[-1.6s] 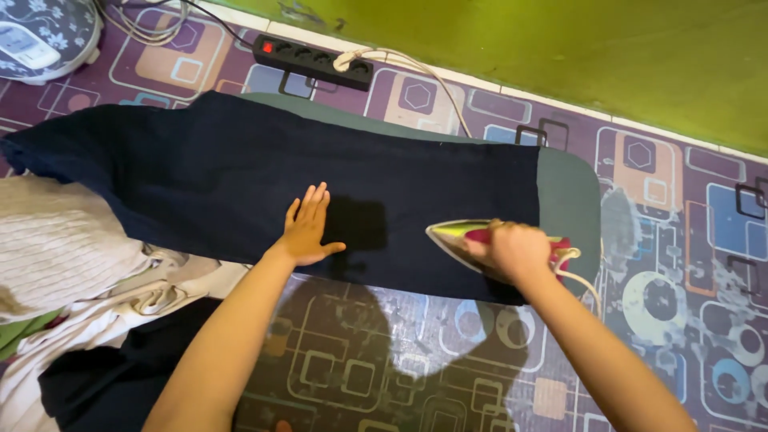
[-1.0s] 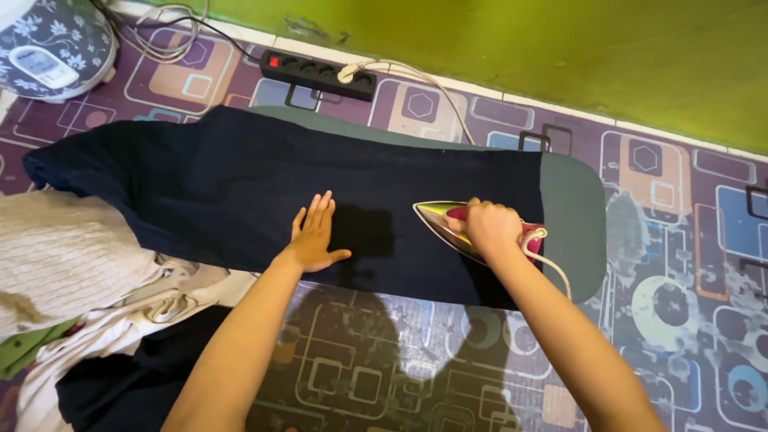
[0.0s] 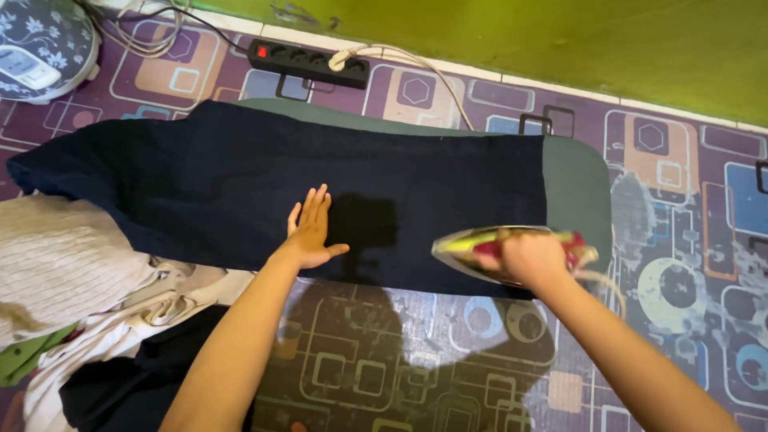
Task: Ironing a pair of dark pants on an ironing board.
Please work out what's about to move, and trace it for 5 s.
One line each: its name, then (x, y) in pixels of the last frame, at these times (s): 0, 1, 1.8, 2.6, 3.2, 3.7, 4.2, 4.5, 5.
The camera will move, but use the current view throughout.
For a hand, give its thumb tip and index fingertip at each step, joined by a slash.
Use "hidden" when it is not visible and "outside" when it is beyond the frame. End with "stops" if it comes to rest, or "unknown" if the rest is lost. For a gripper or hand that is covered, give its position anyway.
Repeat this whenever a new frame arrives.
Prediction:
pink and green clothes iron: (506, 254) (507, 266) (483, 226) (475, 201) (481, 167) (486, 178) (515, 183) (546, 192) (518, 161)
right hand: (475, 248)/(510, 239) (476, 277)/(515, 270) (456, 225)/(489, 213) (446, 189)/(481, 184) (451, 151)/(489, 147) (457, 161)/(494, 161) (487, 169)/(523, 166) (515, 184)/(553, 179) (484, 156)/(520, 146)

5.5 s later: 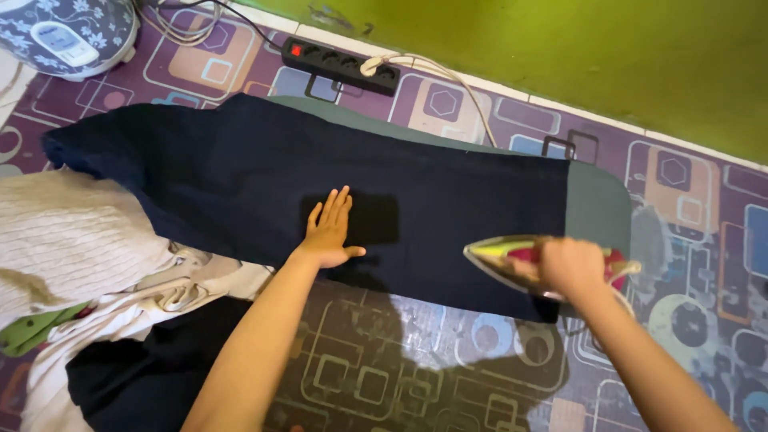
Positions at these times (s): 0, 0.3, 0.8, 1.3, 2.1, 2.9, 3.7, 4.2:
pink and green clothes iron: (540, 264) (553, 285) (528, 281) (508, 285) (525, 223) (525, 193) (564, 224) (549, 277)
right hand: (508, 264)/(544, 254) (525, 286)/(564, 280) (497, 285)/(533, 277) (476, 300)/(511, 289) (497, 207)/(533, 208) (494, 167)/(530, 175) (534, 207)/(573, 210) (516, 275)/(551, 270)

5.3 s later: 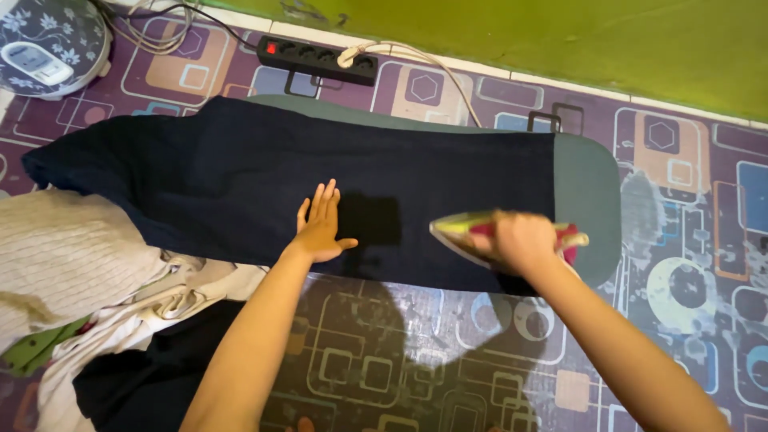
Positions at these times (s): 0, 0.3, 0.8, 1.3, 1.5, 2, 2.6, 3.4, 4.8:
pink and green clothes iron: (502, 240) (487, 254) (481, 260) (498, 255) (501, 206) (492, 173) (509, 185) (729, 250) (695, 245)
dark navy pants: (298, 188) (298, 188) (298, 188) (298, 188) (298, 188) (298, 188) (298, 188) (298, 188) (331, 178)
left hand: (356, 243)/(333, 192) (355, 243)/(331, 192) (354, 244)/(331, 192) (353, 244)/(331, 191) (352, 245)/(330, 192) (355, 244)/(334, 191) (353, 244)/(332, 189) (359, 247)/(344, 198) (427, 268)/(447, 228)
right hand: (469, 236)/(499, 225) (453, 256)/(485, 246) (447, 277)/(481, 265) (462, 249)/(495, 239) (470, 196)/(505, 194) (457, 163)/(491, 158) (477, 182)/(511, 178) (716, 269)/(734, 270) (539, 257)/(547, 255)

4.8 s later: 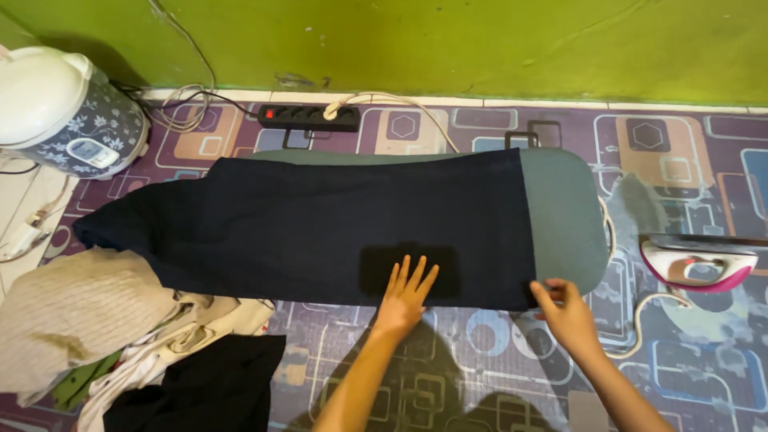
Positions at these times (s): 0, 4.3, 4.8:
pink and green clothes iron: (700, 260) hidden (443, 264)
dark navy pants: (318, 230) (403, 232) (348, 236)
left hand: (423, 307)/(435, 266) (216, 267)/(223, 269) (236, 261)/(188, 245)

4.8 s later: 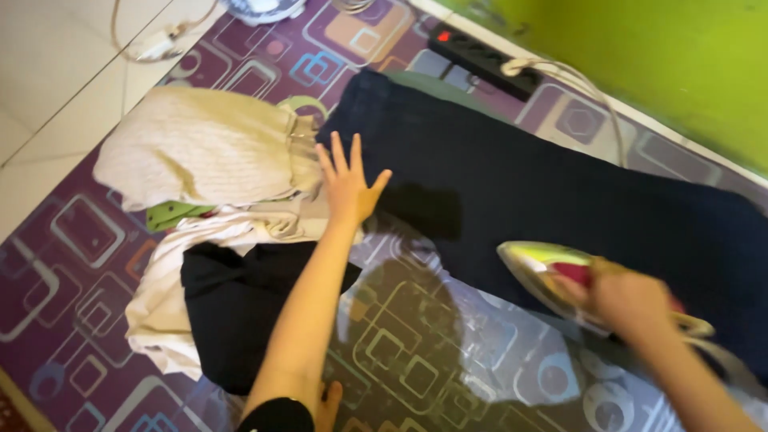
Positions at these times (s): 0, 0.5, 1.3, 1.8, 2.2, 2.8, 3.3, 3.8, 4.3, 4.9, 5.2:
pink and green clothes iron: (582, 286) (573, 296) (485, 228) (487, 202) (452, 189) (461, 193) (474, 198) (462, 198) (448, 190) (470, 217) (501, 266)
dark navy pants: (546, 210) (546, 210) (551, 226) (582, 236) (578, 234) (573, 239) (576, 244) (569, 242) (562, 243) (568, 236) (575, 237)
left hand: (385, 172)/(353, 133) (376, 181)/(344, 130) (364, 146)/(356, 139) (361, 142)/(355, 135) (361, 142)/(354, 136) (360, 143)/(352, 140) (375, 138)/(359, 122) (377, 125)/(367, 118) (377, 125)/(369, 117) (381, 125)/(373, 116) (383, 125)/(375, 117)
right hand: (574, 285)/(611, 278) (539, 280)/(576, 275) (465, 209)/(503, 213) (463, 184)/(494, 194) (425, 175)/(456, 176) (434, 184)/(468, 182) (451, 176)/(483, 186) (433, 191)/(468, 190) (421, 180)/(456, 183) (452, 193)/(480, 206) (481, 237)/(507, 254)

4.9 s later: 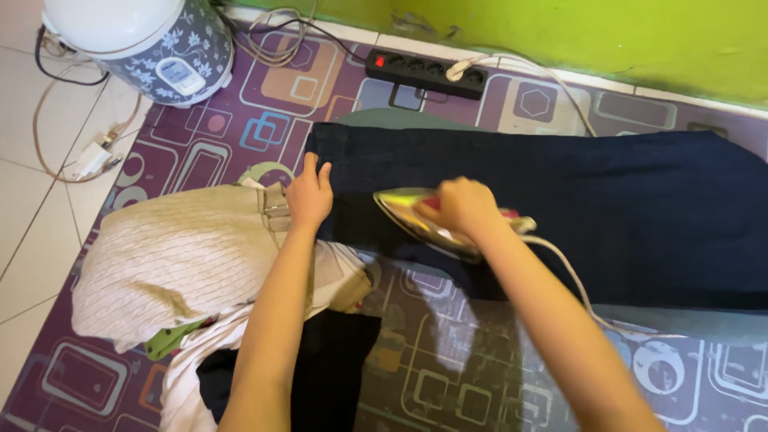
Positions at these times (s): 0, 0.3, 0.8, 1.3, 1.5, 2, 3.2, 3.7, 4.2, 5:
pink and green clothes iron: (444, 222) (490, 258) (479, 247) (446, 222) (416, 208) (489, 252) (436, 191) (499, 200) (589, 257) (585, 219)
left hand: (327, 164)/(317, 157) (329, 162)/(319, 157) (330, 164)/(319, 158) (327, 163)/(316, 160) (326, 163)/(318, 161) (328, 164)/(320, 160) (325, 161)/(319, 164) (327, 160)/(319, 166) stops
right hand: (418, 206)/(449, 207) (460, 239)/(491, 244) (449, 231)/(481, 231) (416, 210)/(450, 208) (385, 194)/(418, 193) (457, 238)/(491, 237) (409, 179)/(445, 173) (470, 179)/(506, 178) (564, 224)/(599, 239) (569, 184)/(602, 198)

